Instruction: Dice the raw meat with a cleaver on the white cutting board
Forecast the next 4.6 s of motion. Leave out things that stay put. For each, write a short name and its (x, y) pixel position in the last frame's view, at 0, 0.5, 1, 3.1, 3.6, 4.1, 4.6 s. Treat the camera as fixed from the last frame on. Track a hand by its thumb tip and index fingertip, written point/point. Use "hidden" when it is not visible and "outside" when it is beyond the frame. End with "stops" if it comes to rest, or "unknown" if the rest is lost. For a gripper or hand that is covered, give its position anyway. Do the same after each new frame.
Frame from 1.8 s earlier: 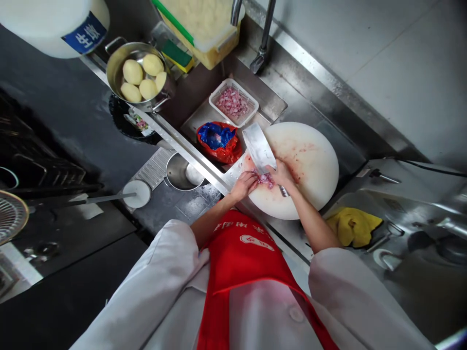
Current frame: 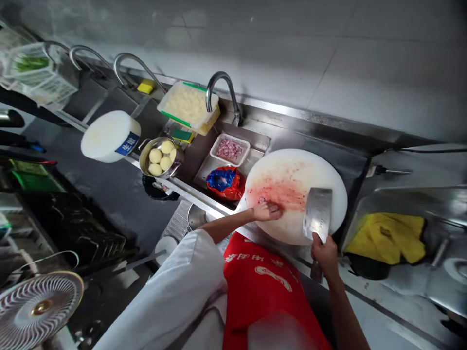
steel cleaver: (318, 216) (314, 218) (309, 220) (309, 214) (313, 215) (316, 216) (318, 219)
handful of diced raw meat: (269, 207) (228, 142) hidden hidden hidden hidden hidden
long strip of raw meat: hidden hidden hidden hidden hidden (212, 169) (277, 199)
left hand: (281, 215)/(277, 216) (234, 136)/(233, 140) (263, 206)/(267, 200) (230, 179)/(230, 176) unknown
right hand: (314, 233)/(315, 237) (302, 230)/(303, 236) (297, 231)/(299, 238) (300, 230)/(296, 239) unknown

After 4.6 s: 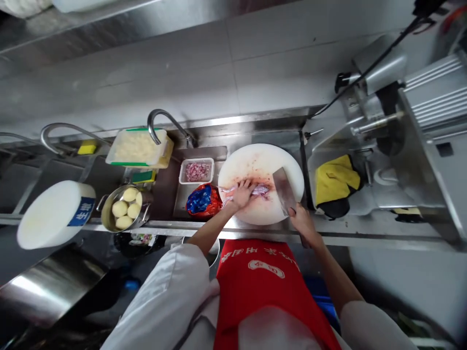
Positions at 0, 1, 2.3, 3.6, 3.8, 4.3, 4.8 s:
steel cleaver: (285, 192) (282, 179) (264, 178) (272, 187) (257, 170) (263, 171) (263, 172)
long strip of raw meat: (248, 192) (251, 198) (254, 199) stops
left hand: (259, 196)/(258, 185) (265, 198)/(257, 191) (267, 194)/(269, 195) (265, 198)/(267, 196) (263, 199)/(266, 198) (261, 199)/(260, 192) (260, 201)/(258, 200)
right hand: (290, 210)/(291, 210) (288, 200)/(289, 199) (280, 198)/(279, 196) (283, 200)/(283, 199) (269, 186)/(270, 185) (273, 187)/(274, 186) (272, 189)/(274, 186)

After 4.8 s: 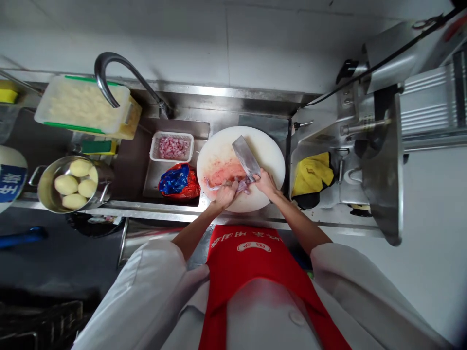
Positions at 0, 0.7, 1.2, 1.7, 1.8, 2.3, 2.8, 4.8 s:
steel cleaver: (247, 158) (256, 154) (257, 156) (223, 171) (225, 170) (222, 170) (260, 166) (257, 167)
long strip of raw meat: (236, 185) (191, 176) (208, 184) (220, 189) (219, 190) (219, 195) (217, 183) (210, 175)
left hand: (241, 189)/(239, 187) (192, 175)/(184, 170) unknown
right hand: (254, 177)/(257, 174) (260, 171)/(264, 169) (263, 178)/(266, 176) (235, 188)/(237, 185) (235, 188)/(236, 185) (235, 190)/(235, 186) (267, 186)/(268, 182) (262, 185)/(264, 182)

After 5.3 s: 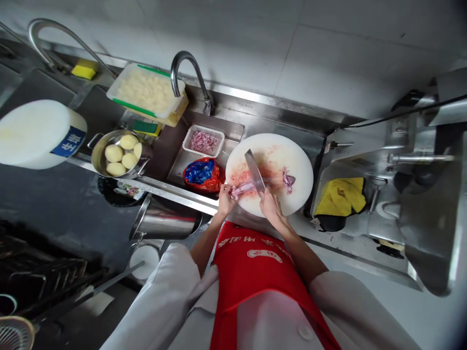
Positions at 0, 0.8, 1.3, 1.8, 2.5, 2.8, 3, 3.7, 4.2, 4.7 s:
left hand: (237, 195)/(237, 190) (232, 184)/(234, 177) (250, 188)/(253, 184) (249, 194)/(251, 194) (244, 210)/(247, 207) (242, 211)/(244, 210) (236, 217)/(238, 219) (241, 204)/(240, 203) (241, 208)/(243, 205) (240, 220)/(242, 220)

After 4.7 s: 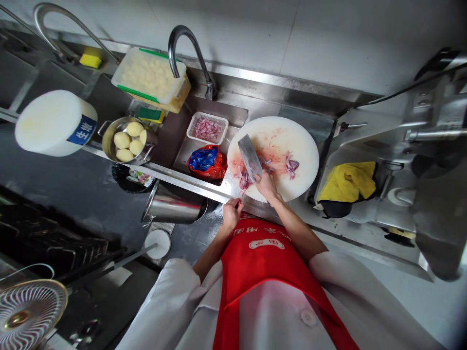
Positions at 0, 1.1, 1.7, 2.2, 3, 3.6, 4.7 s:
steel cleaver: (250, 158) (307, 181) (277, 177) (282, 177) (261, 164) (256, 157) (242, 163)
long strip of raw meat: (245, 180) (261, 169) (229, 159) (264, 168) (254, 174) (251, 175) (246, 179)
left hand: (241, 203)/(243, 204) (246, 175)/(250, 168) (231, 159)/(230, 160) (256, 174)/(258, 169) (247, 188)/(250, 181) (241, 185)/(244, 183) (244, 185)/(248, 183)
right hand: (257, 177)/(258, 174) (305, 201)/(303, 200) (286, 196)/(286, 196) (291, 196)/(292, 196) (269, 185)/(270, 181) (265, 178)/(267, 177) (252, 183)/(254, 181)

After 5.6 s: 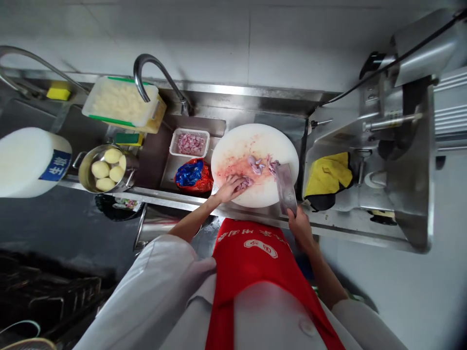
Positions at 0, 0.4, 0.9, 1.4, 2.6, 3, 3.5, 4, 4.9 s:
steel cleaver: (286, 190) (281, 192) (269, 192) (251, 179) (244, 177) (230, 166) (235, 165) (228, 160) (230, 170)
long strip of raw meat: (244, 183) (249, 184) (243, 177) (236, 183) (236, 181) (233, 179) (230, 178) (228, 174) (232, 183)
left hand: (246, 192)/(249, 182) (250, 196)/(256, 190) (245, 181)/(240, 172) (237, 189)/(239, 182) (232, 182)/(235, 180) (233, 182)/(235, 181) (223, 178)/(225, 178) (232, 183)/(235, 181) (232, 184)/(233, 176)
right hand: (290, 210)/(290, 212) (288, 212)/(287, 214) (277, 214)/(277, 215) (255, 200)/(258, 200) (246, 194)/(250, 193) (234, 188)/(237, 187) (241, 179)/(244, 178) (233, 179)/(238, 176) (234, 188)/(238, 187)

